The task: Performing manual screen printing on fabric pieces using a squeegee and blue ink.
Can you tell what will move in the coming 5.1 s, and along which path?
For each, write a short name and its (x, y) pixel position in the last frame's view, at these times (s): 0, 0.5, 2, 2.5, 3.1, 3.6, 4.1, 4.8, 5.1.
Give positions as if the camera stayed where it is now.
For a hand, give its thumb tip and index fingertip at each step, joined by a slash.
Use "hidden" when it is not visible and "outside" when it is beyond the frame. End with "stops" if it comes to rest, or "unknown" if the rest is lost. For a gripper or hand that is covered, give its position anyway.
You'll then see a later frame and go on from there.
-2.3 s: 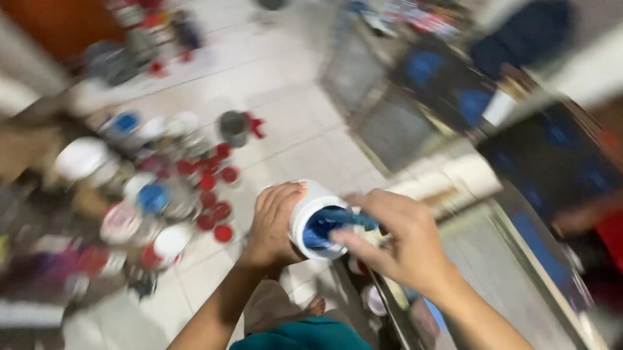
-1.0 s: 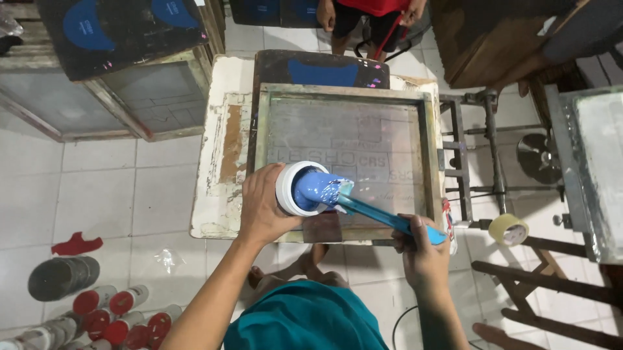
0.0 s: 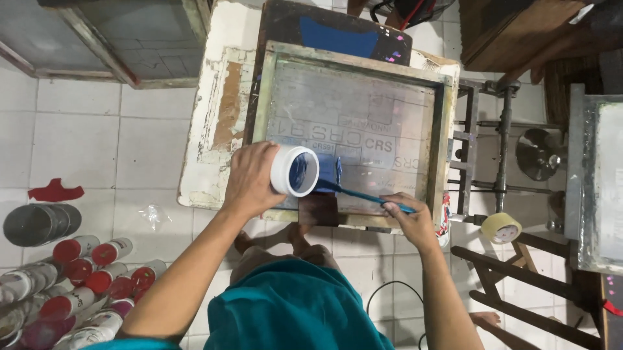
white jar of blue ink: (289, 170) (296, 173) outside outside hidden hidden hidden hidden hidden
blue spatula: (364, 197) (374, 202) outside outside hidden hidden hidden hidden hidden
wooden-framed printing screen: (350, 138) (350, 138) (350, 138) (350, 138) (350, 138) (339, 104) (345, 121) (338, 113) (338, 107)
small brown squeegee: (318, 209) (318, 209) (318, 209) (318, 209) (318, 209) (318, 209) (318, 209) (311, 206) (316, 190)
left hand: (287, 189)/(280, 147) (283, 193)/(282, 153) outside outside (75, 342)/(45, 345) (259, 124)/(233, 103) (276, 127)/(255, 103) (255, 136)/(242, 109) (253, 133)/(240, 106)
right hand: (383, 202)/(379, 198) (403, 217)/(404, 209) unknown

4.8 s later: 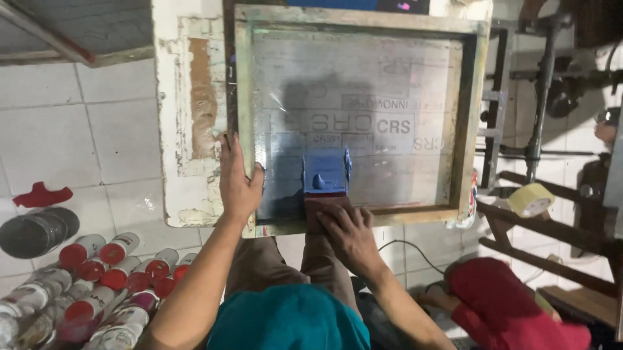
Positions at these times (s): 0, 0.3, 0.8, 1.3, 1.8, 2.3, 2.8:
wooden-framed printing screen: (358, 121) (356, 115) (353, 110) (353, 106) (353, 105) (353, 109) (351, 111)
small brown squeegee: (328, 212) (331, 193) (330, 160) (328, 175) (325, 181) (325, 197) (326, 157)
right hand: (324, 231)/(317, 214) (332, 199)/(331, 193) (330, 159)/(330, 160) (332, 179)/(321, 169) (330, 184)/(321, 178) (333, 202)/(323, 193) (332, 159)/(326, 155)

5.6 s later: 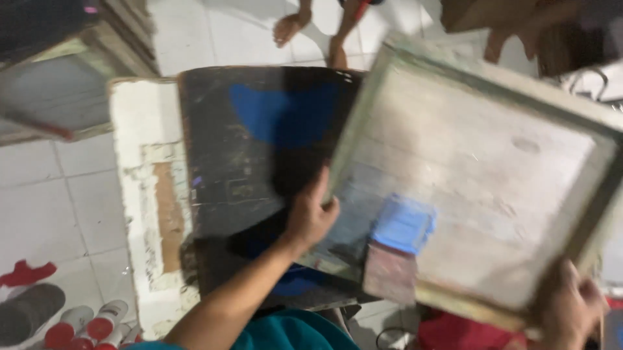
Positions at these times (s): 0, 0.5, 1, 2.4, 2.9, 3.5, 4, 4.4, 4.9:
wooden-framed printing screen: (472, 185) (473, 155) (479, 159) (323, 79) (323, 77) (323, 74) stops
small brown squeegee: (390, 273) (390, 273) (390, 273) (390, 273) (390, 273) (280, 140) (274, 120) (274, 116) (279, 131)
left hand: (335, 200)/(326, 168) (339, 176)/(330, 142) (348, 176)/(341, 142) (216, 127)/(187, 97) (218, 127)/(188, 99) (218, 128)/(192, 97) (222, 125)/(195, 93) stops
right hand: (567, 262)/(560, 282) (572, 237)/(571, 258) (577, 204)/(575, 221) (440, 104)/(445, 122) (436, 104)/(438, 113) (307, 172)/(298, 153) (305, 137)/(309, 138) (310, 142)/(304, 133) (313, 147)/(307, 144)

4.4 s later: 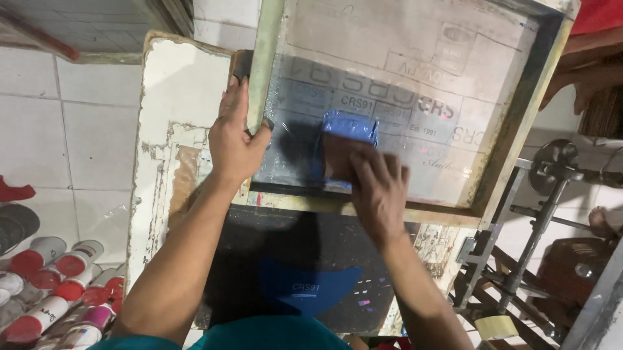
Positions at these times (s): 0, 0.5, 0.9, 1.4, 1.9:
small brown squeegee: (348, 158) (346, 176) (349, 161) (348, 177) (344, 182)
right hand: (356, 168)/(353, 159) (357, 176)/(353, 172) (356, 169)/(352, 163) (353, 185)/(348, 173) (352, 189)/(348, 182)

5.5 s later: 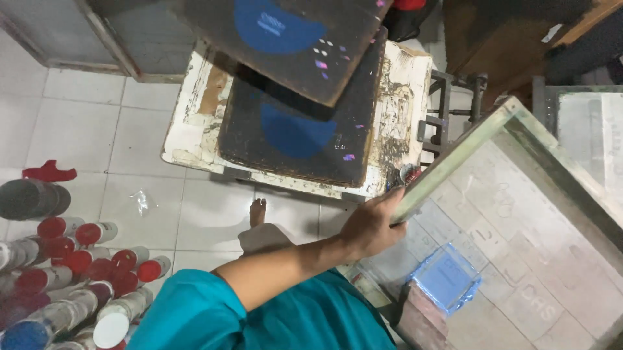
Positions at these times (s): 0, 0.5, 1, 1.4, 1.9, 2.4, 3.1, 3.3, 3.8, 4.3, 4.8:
wooden-framed printing screen: (506, 258) (469, 209) (451, 202) (393, 150) (331, 130) (328, 126) (328, 122) (326, 111) stops
small brown squeegee: (425, 319) (425, 319) (425, 319) (425, 319) (425, 319) (425, 319) (425, 319) (425, 319) (302, 196) (306, 162) (307, 159)
left hand: (403, 223)/(404, 193) (369, 199)/(375, 166) (337, 176)/(336, 154) (284, 154)/(278, 136) (236, 139)/(226, 115) (238, 132)/(228, 112) (240, 132)/(228, 111) (240, 133)/(229, 112) (238, 132)/(226, 112) (236, 136)/(225, 114) (235, 136)/(224, 114)

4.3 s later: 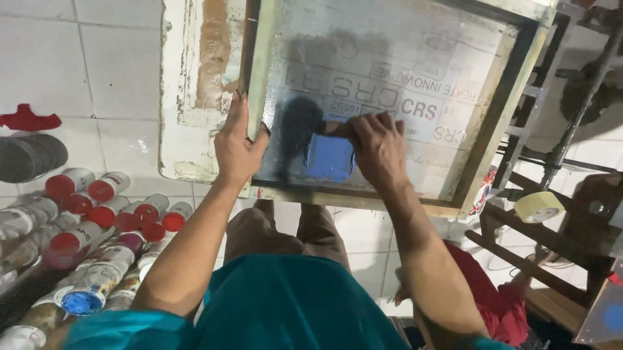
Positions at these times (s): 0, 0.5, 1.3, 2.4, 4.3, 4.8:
wooden-framed printing screen: (391, 99) (388, 97) (390, 97) (388, 97) (531, 177) (435, 24)
small brown squeegee: (343, 129) (344, 128) (334, 180) (335, 188) (398, 34) (398, 34)
left hand: (261, 128)/(244, 97) (261, 128)/(243, 96) (261, 127)/(243, 95) (262, 127)/(244, 97) (406, 157)/(416, 120) (288, 42)/outside
right hand: (347, 129)/(349, 132) (355, 136)/(349, 125) (341, 190)/(334, 179) (335, 200)/(332, 186) unknown

